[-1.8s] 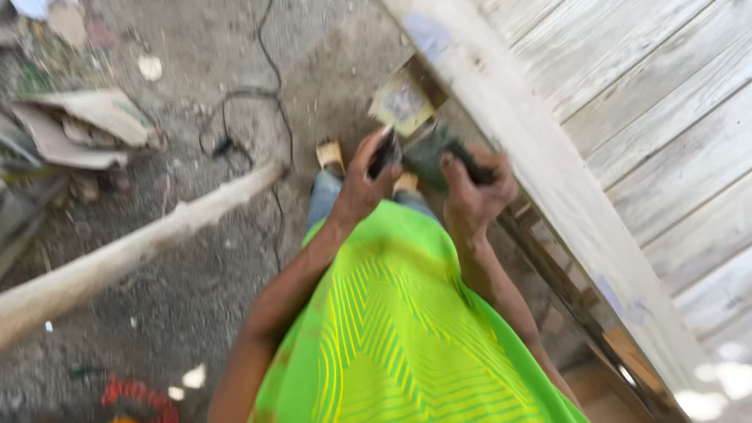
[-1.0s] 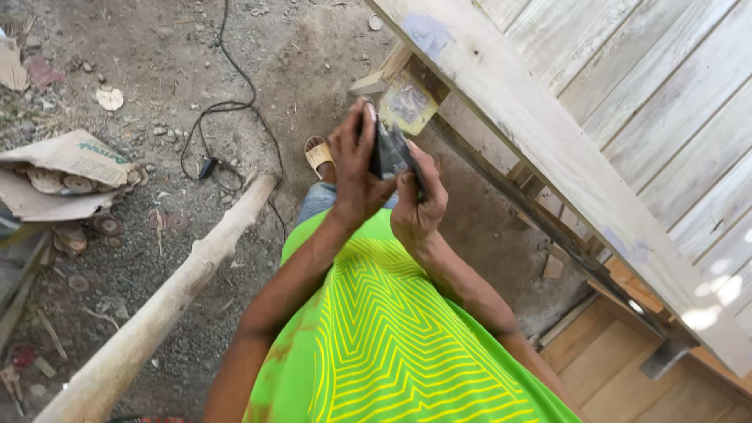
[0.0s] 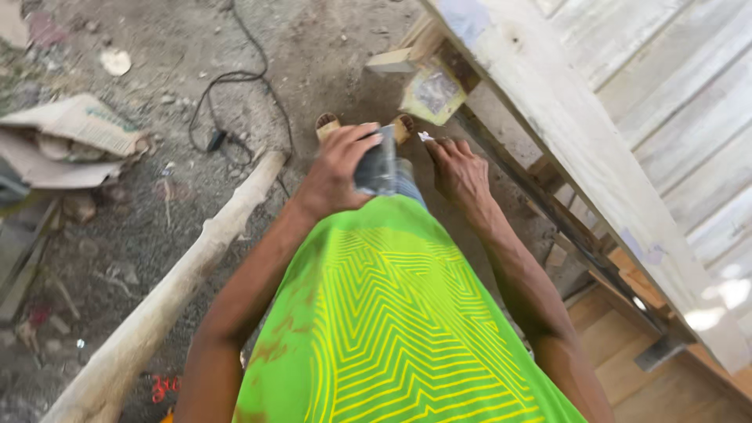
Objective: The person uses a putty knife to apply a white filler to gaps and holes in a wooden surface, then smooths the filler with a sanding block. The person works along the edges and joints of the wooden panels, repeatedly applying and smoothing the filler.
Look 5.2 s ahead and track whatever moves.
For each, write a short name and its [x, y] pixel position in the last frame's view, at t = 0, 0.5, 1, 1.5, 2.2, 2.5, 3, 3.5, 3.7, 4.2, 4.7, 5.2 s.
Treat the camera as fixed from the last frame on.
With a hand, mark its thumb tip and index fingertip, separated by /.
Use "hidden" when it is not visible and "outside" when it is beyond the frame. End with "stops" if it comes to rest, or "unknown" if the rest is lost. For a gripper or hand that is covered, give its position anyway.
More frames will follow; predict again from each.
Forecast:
dark metal putty scraper: [428, 140] [487, 160] [490, 210] [521, 178] [594, 103] [564, 41] [562, 23] [524, 55] [547, 20] [565, 11] [549, 20] [568, 14]
gray filler-smeared metal scraper: [376, 165] [293, 172] [285, 163] [324, 112] [307, 146] [284, 203] [321, 231] [319, 217] [322, 218] [325, 222] [317, 208] [318, 205]
left hand: [377, 186]/[373, 134] [310, 180]/[290, 159] [302, 172]/[276, 152] [331, 154]/[314, 127] [325, 149]/[312, 131] [293, 192]/[291, 195] [334, 218]/[320, 222] [331, 205]/[316, 209] [334, 205]/[317, 208] [336, 209]/[320, 211] [330, 200]/[315, 200] [331, 197]/[315, 196]
right hand: [433, 158]/[426, 140] [501, 158]/[498, 163] [490, 209]/[494, 203] [446, 160]/[452, 141] [578, 110]/[590, 101] [553, 49]/[549, 49] [554, 34]/[555, 32] [521, 47]/[518, 43] [535, 32]/[534, 22] [555, 22]/[553, 18] [547, 25]/[545, 17] [558, 26]/[556, 29]

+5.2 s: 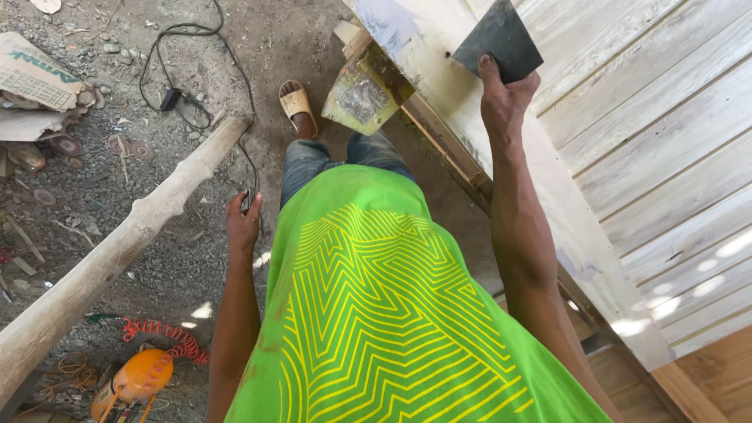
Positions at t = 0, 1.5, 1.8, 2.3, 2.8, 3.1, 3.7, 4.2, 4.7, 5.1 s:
dark metal putty scraper: [499, 43] [480, 49] [453, 35] [443, 27] [494, 43] [485, 51] [475, 50] [499, 70] [491, 58] [500, 65]
gray filler-smeared metal scraper: [247, 202] [246, 199] [248, 200] [282, 238] [270, 212] [265, 202] [248, 216] [222, 190] [204, 196] [198, 186]
left hand: [260, 196]/[245, 191] [259, 194]/[246, 190] [261, 195]/[247, 191] [291, 226]/[277, 225] [283, 206]/[267, 203] [278, 197]/[262, 190] [261, 208]/[247, 204] [235, 180]/[223, 175] [216, 186]/[206, 183] [206, 177]/[198, 171]
right hand: [487, 56]/[486, 57] [474, 53]/[476, 47] [462, 51]/[453, 32] [455, 29]/[451, 17] [486, 57]/[483, 54] [476, 63]/[478, 63] [468, 59]/[472, 53] [481, 73]/[487, 67] [473, 61]/[487, 64] [496, 67]/[498, 83]

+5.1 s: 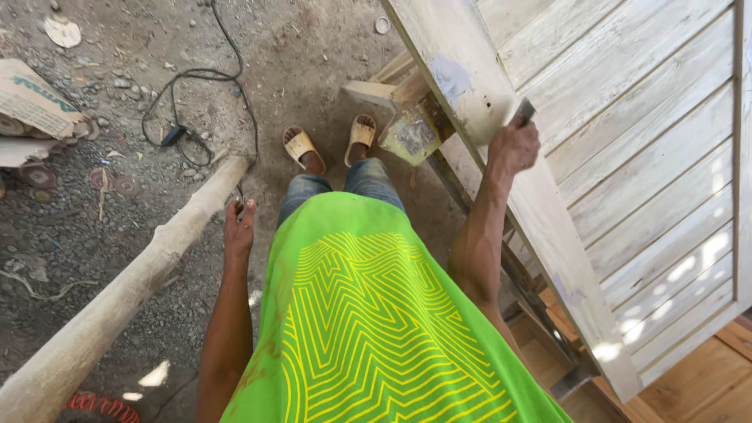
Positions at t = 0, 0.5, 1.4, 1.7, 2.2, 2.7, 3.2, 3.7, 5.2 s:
dark metal putty scraper: [522, 114] [228, 143] [295, 213] [340, 233] [346, 342] [314, 389] outside [348, 324] [295, 138]
gray filler-smeared metal scraper: [240, 208] [225, 125] [280, 179] [315, 228] [336, 322] [283, 377] [276, 409] [337, 293] [295, 119]
left hand: [253, 199]/[237, 195] [202, 143]/[243, 114] [278, 206]/[276, 177] [335, 237]/[306, 220] [330, 350]/[327, 302] [275, 397]/[286, 363] outside/[280, 394] [343, 317]/[336, 290] [294, 131]/[284, 103]
right hand: [520, 115]/[518, 128] [246, 158]/[238, 134] [298, 209]/[295, 183] [357, 240]/[358, 213] [365, 358]/[353, 342] outside/[290, 422] outside [353, 356]/[348, 337] [502, 74]/[507, 53]

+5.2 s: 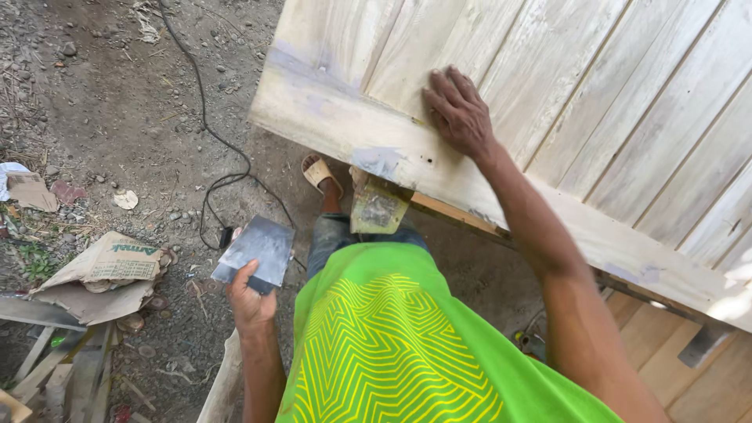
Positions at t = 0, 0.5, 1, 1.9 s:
dark metal putty scraper: [261, 263] [293, 255] [298, 257] [314, 238]
gray filler-smeared metal scraper: [255, 248] [291, 241] [293, 243] [314, 223]
left hand: [256, 261]/[243, 237] [290, 253]/[282, 240] [294, 255]/[285, 242] [315, 238]/[303, 218]

